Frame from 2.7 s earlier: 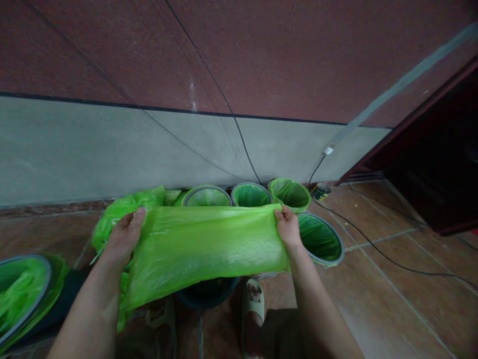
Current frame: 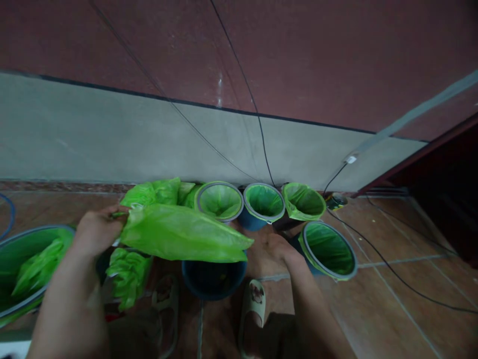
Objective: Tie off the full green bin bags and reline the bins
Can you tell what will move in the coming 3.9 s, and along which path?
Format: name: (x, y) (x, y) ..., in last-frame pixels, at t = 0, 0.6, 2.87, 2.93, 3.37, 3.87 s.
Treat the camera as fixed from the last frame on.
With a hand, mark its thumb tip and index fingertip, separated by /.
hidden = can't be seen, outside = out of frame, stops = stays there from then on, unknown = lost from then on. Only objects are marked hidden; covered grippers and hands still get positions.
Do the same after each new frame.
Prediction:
green plastic bin bag: (183, 234) (226, 266) (217, 264) stops
left hand: (125, 219)/(128, 215) (223, 257)/(229, 247) (190, 238)/(191, 240) (191, 238)/(192, 241) (202, 241)/(203, 231) (183, 244)/(188, 237)
right hand: (263, 245)/(263, 248) (232, 263)/(227, 240) (208, 272)/(208, 271) (213, 264)/(211, 261) (227, 234)/(227, 238) (239, 232)/(238, 234)

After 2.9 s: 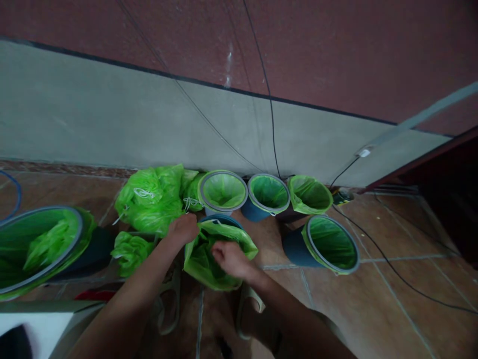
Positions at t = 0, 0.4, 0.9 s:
left hand: (194, 226)/(195, 228) (205, 229)/(206, 219) (185, 230)/(191, 225)
right hand: (215, 252)/(214, 249) (230, 224)/(229, 227) (242, 222)/(241, 224)

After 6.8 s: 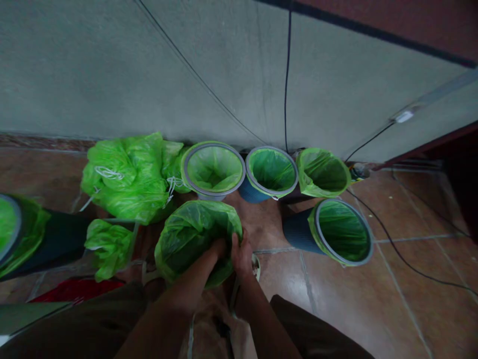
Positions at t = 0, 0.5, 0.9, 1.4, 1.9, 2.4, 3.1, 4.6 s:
green plastic bin bag: (196, 239) (194, 248) (188, 246) (196, 250) (196, 254) (193, 253) (194, 253) (205, 246)
dark blue plastic bin: (198, 247) (197, 251) (192, 250) (191, 252) (191, 254) (192, 256) (192, 256) (204, 250)
right hand: (238, 234)/(242, 227) (225, 213)/(224, 209) (228, 231)/(234, 224) (217, 201)/(214, 204) (215, 212)/(215, 205) (207, 204)/(204, 204) (200, 206)/(198, 199) unknown

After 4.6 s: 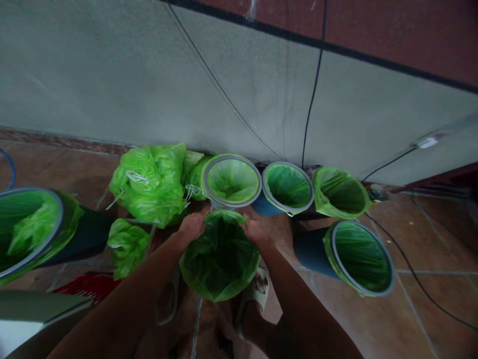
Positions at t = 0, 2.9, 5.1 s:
green plastic bin bag: (220, 255) (222, 266) (222, 269)
dark blue plastic bin: (220, 259) (222, 268) (222, 272)
left hand: (205, 226)/(209, 213) (220, 224)/(224, 222) (194, 240)/(195, 233)

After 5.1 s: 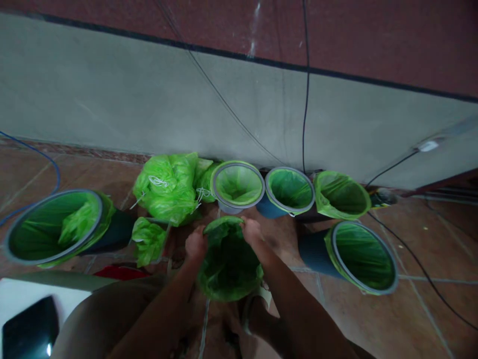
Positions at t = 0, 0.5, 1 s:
grey bin rim ring: (239, 184) (239, 184) (231, 200)
left hand: (205, 235)/(205, 229) (210, 224)/(202, 206) (183, 190)/(192, 197)

